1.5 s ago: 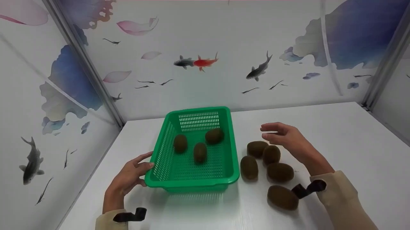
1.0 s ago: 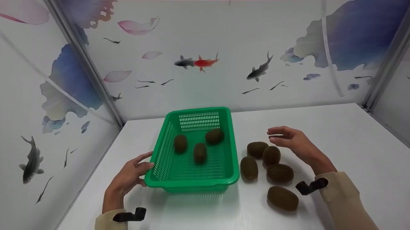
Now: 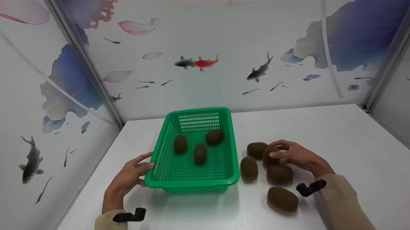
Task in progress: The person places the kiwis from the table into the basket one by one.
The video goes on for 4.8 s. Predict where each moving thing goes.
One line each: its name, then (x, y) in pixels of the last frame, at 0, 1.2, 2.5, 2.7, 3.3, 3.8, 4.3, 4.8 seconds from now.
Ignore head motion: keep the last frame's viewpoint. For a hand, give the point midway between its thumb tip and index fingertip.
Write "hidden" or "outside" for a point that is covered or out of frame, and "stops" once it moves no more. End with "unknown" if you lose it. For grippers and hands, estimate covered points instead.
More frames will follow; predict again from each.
brown kiwi: (271, 157) (270, 149) (255, 135) (248, 135) (227, 129) (214, 123) (200, 117) (193, 124)
right hand: (272, 152) (271, 145) (259, 128) (253, 128) (232, 121) (221, 113) (206, 109) (198, 116)

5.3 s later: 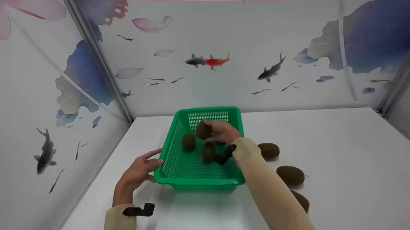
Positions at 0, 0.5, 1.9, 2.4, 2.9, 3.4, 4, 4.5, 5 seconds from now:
right hand: (207, 124) (211, 127) (227, 113) (256, 119) (267, 122) (271, 127) (276, 131) (274, 139) (270, 144)

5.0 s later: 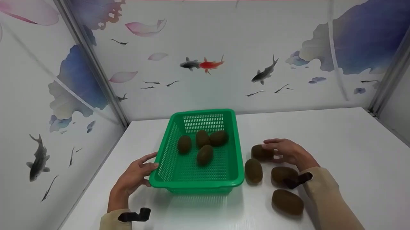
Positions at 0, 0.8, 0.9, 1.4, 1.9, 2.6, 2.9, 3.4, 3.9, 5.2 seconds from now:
brown kiwi: (262, 153) (262, 151) (262, 149) (261, 140) (258, 136) (251, 134) (245, 133) (233, 129) (218, 133) (193, 143)
right hand: (264, 145) (265, 147) (265, 146) (265, 138) (262, 136) (255, 132) (248, 129) (238, 126) (223, 129) (196, 141)

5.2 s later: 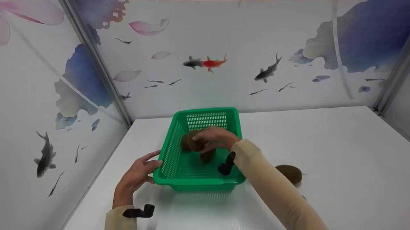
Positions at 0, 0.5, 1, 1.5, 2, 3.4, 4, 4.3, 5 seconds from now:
brown kiwi: (195, 141) (187, 159) stops
brown kiwi: (256, 169) (256, 169) (256, 169) (256, 169) (256, 169) (256, 169) (257, 170) (258, 169) (254, 159)
right hand: (199, 139) (197, 141) (203, 136) (228, 139) (246, 139) (256, 154) (254, 162) (255, 164) (253, 153)

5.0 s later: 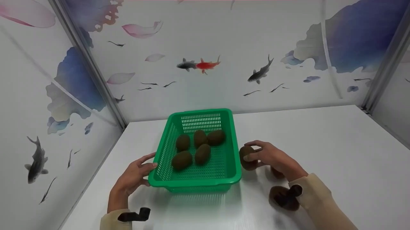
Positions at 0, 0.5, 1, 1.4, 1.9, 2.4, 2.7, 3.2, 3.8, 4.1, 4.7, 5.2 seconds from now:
brown kiwi: (249, 158) (249, 154) (246, 149) (237, 139) (225, 136) (216, 137) (212, 143) (213, 145) (216, 151) stops
right hand: (247, 153) (249, 148) (247, 142) (238, 133) (223, 131) (214, 135) (210, 138) (211, 143) (214, 143) (214, 141) (219, 135) (236, 140)

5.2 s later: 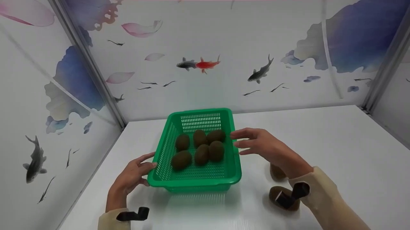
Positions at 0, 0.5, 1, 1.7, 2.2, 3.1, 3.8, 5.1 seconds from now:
brown kiwi: (278, 171) (278, 171) (278, 171) (278, 171) (278, 171) (280, 167) (278, 167) (268, 152)
right hand: (236, 139) (254, 142) (268, 145) (280, 146) (281, 148) (278, 160) (276, 162) (268, 148)

